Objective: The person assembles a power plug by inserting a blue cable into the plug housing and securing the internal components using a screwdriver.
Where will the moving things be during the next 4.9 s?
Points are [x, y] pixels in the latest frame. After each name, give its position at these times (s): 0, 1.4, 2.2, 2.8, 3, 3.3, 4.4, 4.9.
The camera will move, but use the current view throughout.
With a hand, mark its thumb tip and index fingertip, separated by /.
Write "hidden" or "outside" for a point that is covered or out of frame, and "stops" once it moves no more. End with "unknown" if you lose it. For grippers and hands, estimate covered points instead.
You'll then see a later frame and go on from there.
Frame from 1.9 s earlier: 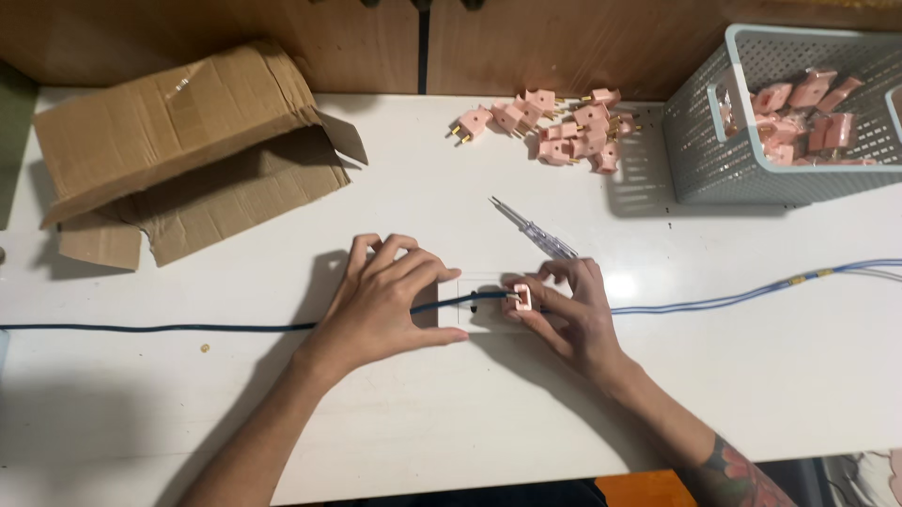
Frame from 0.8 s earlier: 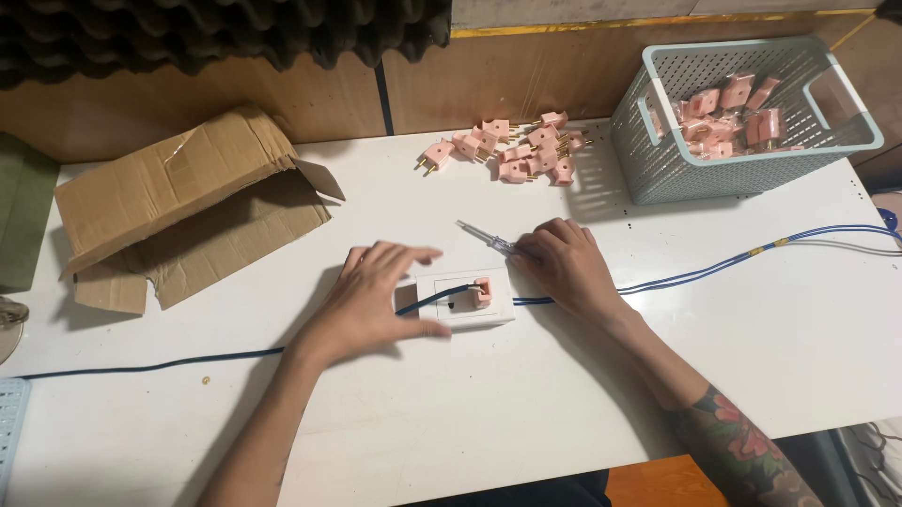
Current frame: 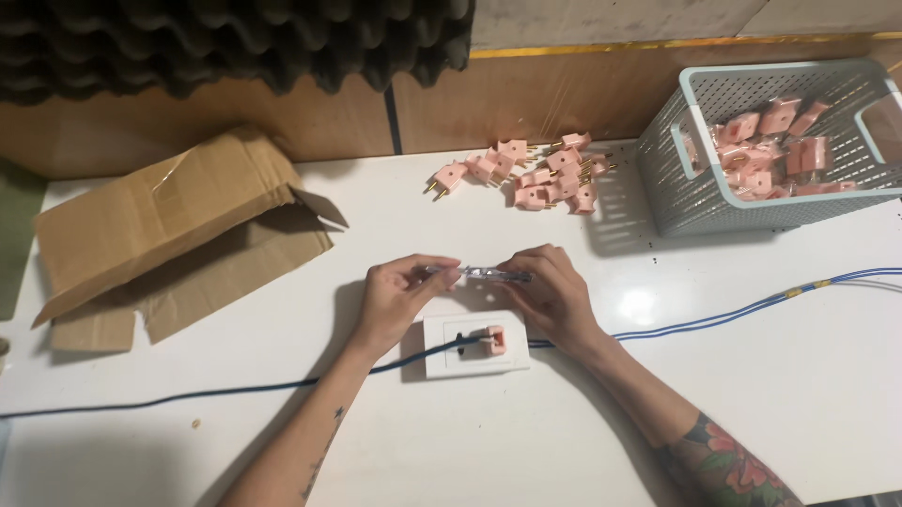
left hand: [462, 275]/[460, 264] [462, 284]/[458, 269] [459, 279]/[454, 266] [460, 284]/[453, 273] [461, 285]/[454, 272] [462, 284]/[454, 267] [460, 276]/[458, 264] [503, 364]/[517, 364]
right hand: [502, 284]/[502, 267] [510, 294]/[514, 275] [504, 282]/[503, 252] [504, 285]/[501, 258] [504, 285]/[502, 256] [502, 286]/[503, 255] [506, 286]/[520, 263] [496, 388]/[550, 378]

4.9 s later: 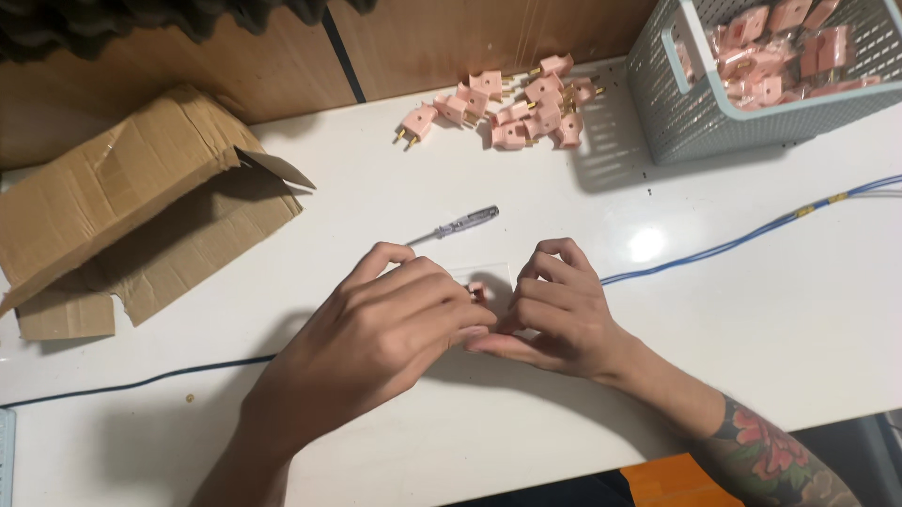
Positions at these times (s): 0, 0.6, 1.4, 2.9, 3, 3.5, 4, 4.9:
left hand: [468, 318]/[482, 317] [484, 356]/[442, 377] [483, 353]/[445, 376] [453, 366]/[486, 377] [453, 364]/[488, 382] [495, 347]/[465, 382] [527, 358]/[487, 375] [464, 317]/[457, 349]
right hand: [468, 342]/[526, 327] [468, 371]/[521, 348] [468, 384]/[517, 363] [481, 412]/[507, 373] [485, 412]/[513, 372] [500, 426]/[525, 384] [497, 419]/[492, 389] [479, 343]/[504, 303]

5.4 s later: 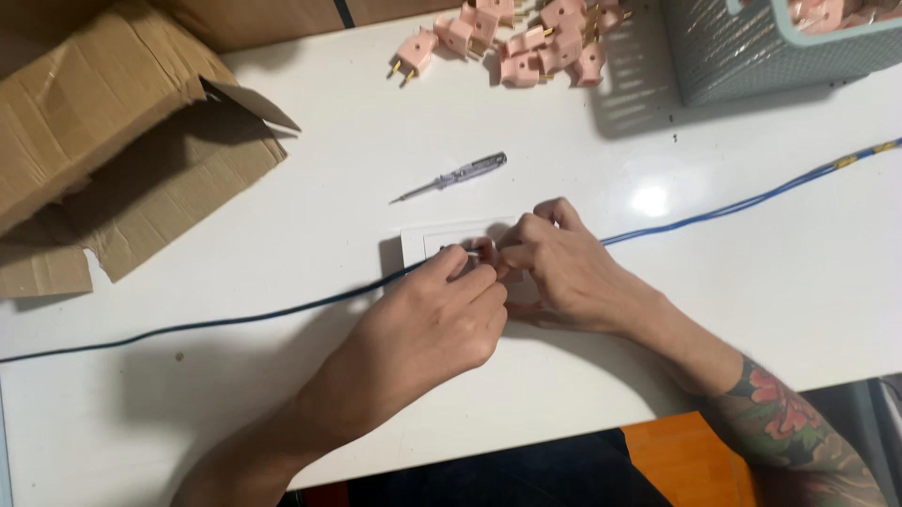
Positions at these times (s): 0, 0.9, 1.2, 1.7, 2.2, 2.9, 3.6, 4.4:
white socket box with blue wire: [454, 242] [454, 242] [454, 242] [454, 242] [454, 242] [458, 268] [452, 267] [445, 265]
dark blue cable: [240, 320] [198, 334] stops
left hand: [469, 290]/[461, 318] [488, 287]/[466, 298] [461, 278]/[419, 273] [466, 273]/[449, 232] [467, 307]/[463, 230] [454, 299]/[440, 230] [449, 300]/[436, 232] [444, 296]/[430, 228]
right hand: [489, 283]/[507, 262] [485, 303]/[506, 250] [506, 254]/[521, 259] [505, 242]/[535, 241] [498, 247]/[526, 241] [472, 281]/[476, 245] [471, 278]/[474, 244] [476, 265]/[472, 243]

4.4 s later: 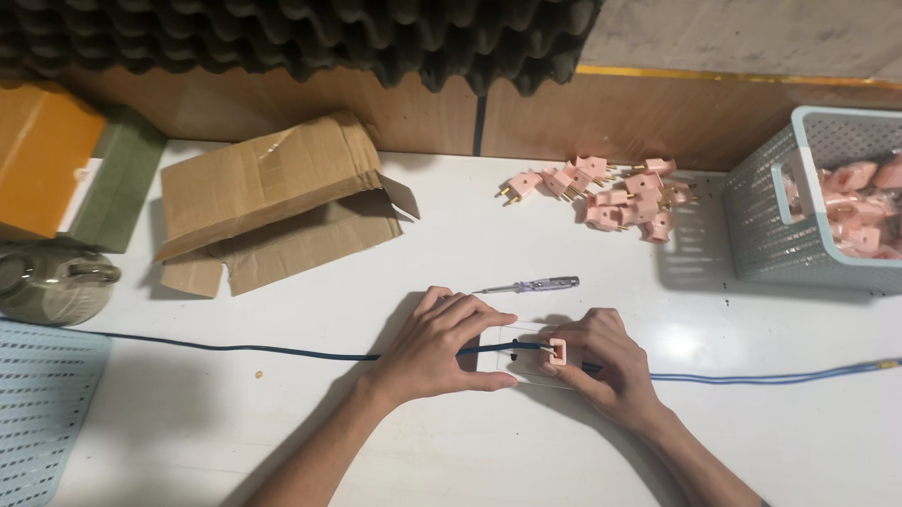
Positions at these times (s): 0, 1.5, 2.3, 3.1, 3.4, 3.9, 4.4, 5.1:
clear tester screwdriver: [528, 286] [528, 286] [528, 286] [542, 294] [587, 296] [570, 338] [568, 348] [543, 350]
pink two-pin plug: [557, 352] [507, 316] [515, 314] [521, 330] [519, 338] [512, 337] [505, 352] [514, 354]
white socket box with blue wire: [527, 355] [547, 356] [674, 289] stops
dark blue cable: [303, 352] [297, 353] [302, 348] [305, 341] [295, 341] [300, 343] [274, 347] [295, 348]
left hand: [513, 383]/[515, 321] [463, 311]/[479, 307] [462, 319]/[501, 305] [501, 335]/[507, 334] [494, 333]/[508, 343] [512, 364]/[504, 361] stops
right hand: [545, 363]/[545, 342] [544, 393]/[551, 321] [662, 323]/[683, 259] [560, 312]/[560, 294] [588, 308]/[598, 289] [572, 347]/[572, 317] [563, 359]/[570, 318] [550, 362]/[555, 330]

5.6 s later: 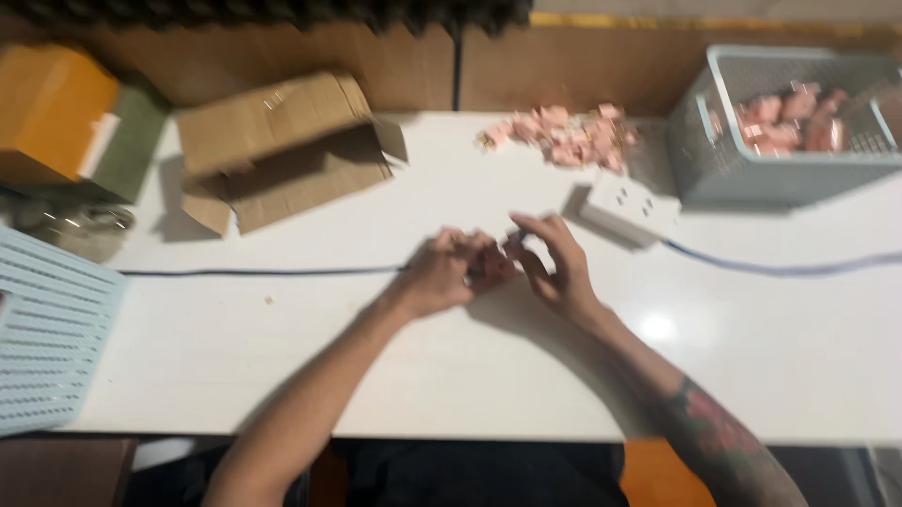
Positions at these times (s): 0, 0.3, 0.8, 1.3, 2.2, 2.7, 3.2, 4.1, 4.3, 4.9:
clear tester screwdriver: [514, 245] [519, 245] [528, 238] [542, 230] [522, 261] [525, 255] [522, 257] [529, 251] [525, 253] [518, 262]
pink two-pin plug: [489, 263] [499, 270] [498, 265] [501, 266] [500, 282] [498, 278] [496, 284] [499, 277] [500, 278] [499, 285]
dark blue cable: [289, 272] [298, 272] [297, 261] [303, 255] [297, 278] [294, 266] [288, 279] [302, 262] [301, 265] [297, 275]
left hand: [497, 283]/[492, 252] [505, 287]/[478, 259] [500, 281]/[481, 255] [492, 280]/[480, 257] [503, 299]/[487, 263] [500, 297]/[485, 263] [498, 299]/[485, 268] [499, 294]/[485, 264] [500, 295]/[484, 264] [503, 303]/[485, 271]
right hand: [517, 249]/[515, 216] [514, 250]/[517, 217] [528, 253]/[541, 218] [548, 241]/[576, 215] [519, 258]/[529, 228] [520, 265]/[526, 236] [516, 260]/[525, 227] [522, 264]/[532, 234] [518, 266]/[525, 234] [517, 266]/[513, 236]

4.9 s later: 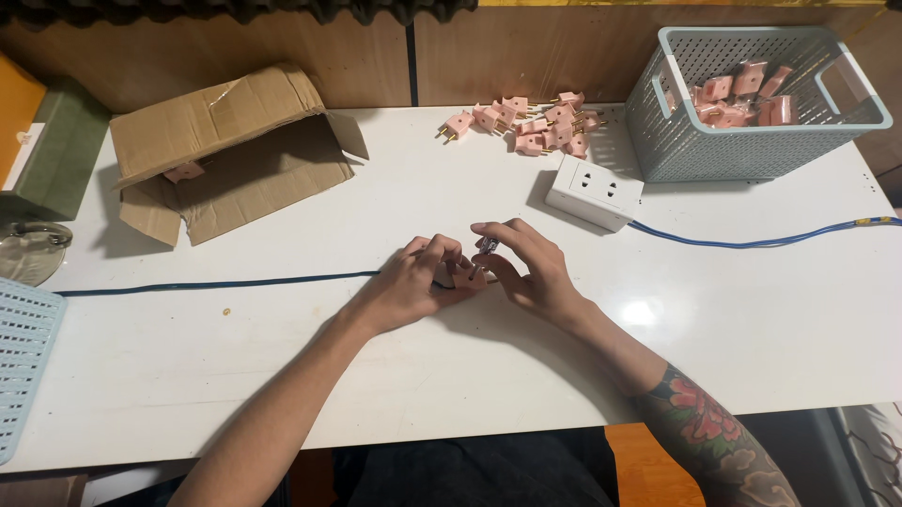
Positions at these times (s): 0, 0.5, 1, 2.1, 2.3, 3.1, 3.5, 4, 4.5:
clear tester screwdriver: [483, 252] [486, 256] [491, 258] [491, 261] [488, 265] [489, 259] [488, 261] [492, 251] [542, 209]
pink two-pin plug: [469, 279] [469, 278] [470, 283] [471, 282] [469, 282] [468, 282] [469, 282] [472, 279] [470, 258]
left hand: [475, 298]/[454, 266] [477, 299]/[458, 265] [478, 302]/[456, 268] [476, 301]/[459, 267] [479, 300]/[461, 268] [479, 298]/[464, 265] [477, 303]/[458, 266] [471, 294]/[455, 269] [469, 278]/[450, 248]
right hand: [486, 258]/[478, 227] [480, 262]/[475, 234] [490, 261]/[483, 228] [505, 253]/[489, 235] [499, 258]/[486, 238] [493, 258]/[485, 228] [500, 257]/[483, 227] [491, 261]/[489, 213] [554, 197]/[573, 164]

